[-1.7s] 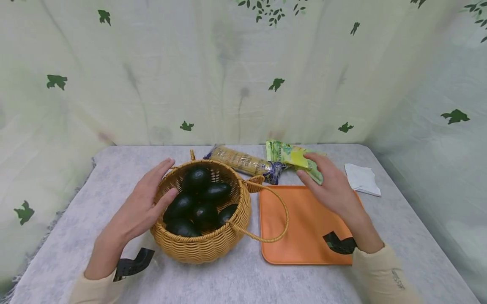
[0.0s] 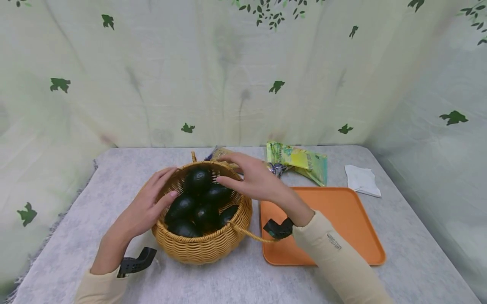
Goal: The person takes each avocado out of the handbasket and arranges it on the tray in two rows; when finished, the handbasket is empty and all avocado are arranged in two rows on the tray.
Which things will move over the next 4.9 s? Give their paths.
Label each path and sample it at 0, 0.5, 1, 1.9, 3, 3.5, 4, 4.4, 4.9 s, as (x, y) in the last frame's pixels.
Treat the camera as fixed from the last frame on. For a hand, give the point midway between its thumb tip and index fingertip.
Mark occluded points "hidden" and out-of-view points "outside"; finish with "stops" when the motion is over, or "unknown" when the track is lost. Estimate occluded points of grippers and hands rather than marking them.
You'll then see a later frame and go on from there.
dark green avocado: (199, 181) (199, 181) (199, 181) (197, 181) (191, 187) stops
right hand: (211, 171) (199, 174) (189, 175) (186, 179) (181, 186) stops

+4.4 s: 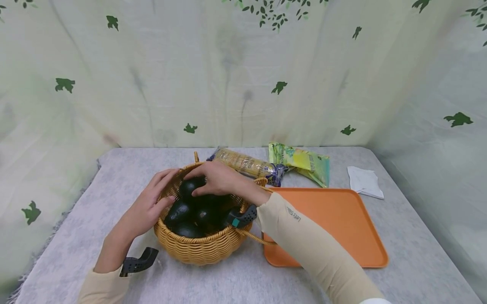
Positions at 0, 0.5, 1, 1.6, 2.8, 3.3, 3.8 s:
dark green avocado: (192, 187) (192, 189) (195, 188) (205, 188) (226, 192) (241, 191) (254, 188)
right hand: (181, 187) (183, 185) (190, 184) (201, 183) (229, 188) (244, 187) (258, 185)

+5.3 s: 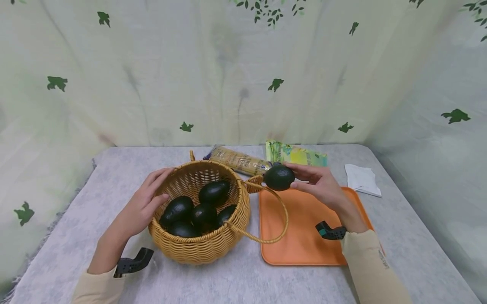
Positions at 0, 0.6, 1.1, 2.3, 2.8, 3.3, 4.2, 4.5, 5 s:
dark green avocado: (279, 177) (278, 181) (272, 188) (269, 197) (269, 198) (275, 198) stops
right hand: (281, 175) (276, 181) (270, 189) (267, 196) (268, 194) (273, 186) (258, 170) (250, 170) (230, 170)

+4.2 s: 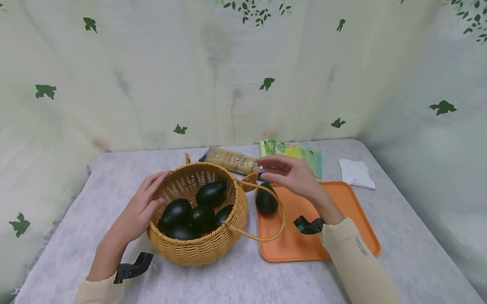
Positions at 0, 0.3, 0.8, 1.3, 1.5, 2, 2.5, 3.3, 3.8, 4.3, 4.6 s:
right hand: (253, 170) (245, 170) (225, 170) (201, 177) (193, 180) (181, 189) (174, 196) (173, 211) (176, 215) (180, 217) (181, 219)

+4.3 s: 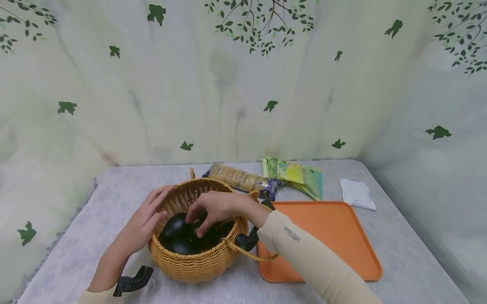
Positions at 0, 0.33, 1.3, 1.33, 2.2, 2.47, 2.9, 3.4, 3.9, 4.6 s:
dark green avocado: (203, 236) (202, 237) (201, 236) (201, 236) (202, 227) (204, 223) (209, 220) (213, 215) (222, 209) (244, 199)
right hand: (185, 229) (185, 230) (183, 225) (183, 225) (191, 218) (195, 215) (204, 210) (213, 204) (226, 199) (251, 190)

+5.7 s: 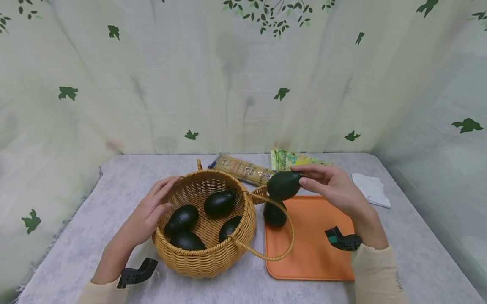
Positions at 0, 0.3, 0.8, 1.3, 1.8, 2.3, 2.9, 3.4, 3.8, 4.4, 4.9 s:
dark green avocado: (284, 186) (289, 186) (295, 189) (293, 195) (296, 201) stops
right hand: (289, 176) (292, 177) (293, 182) (289, 190) (292, 193) (290, 199) (287, 200) (284, 186) (271, 183) (248, 182) (217, 179)

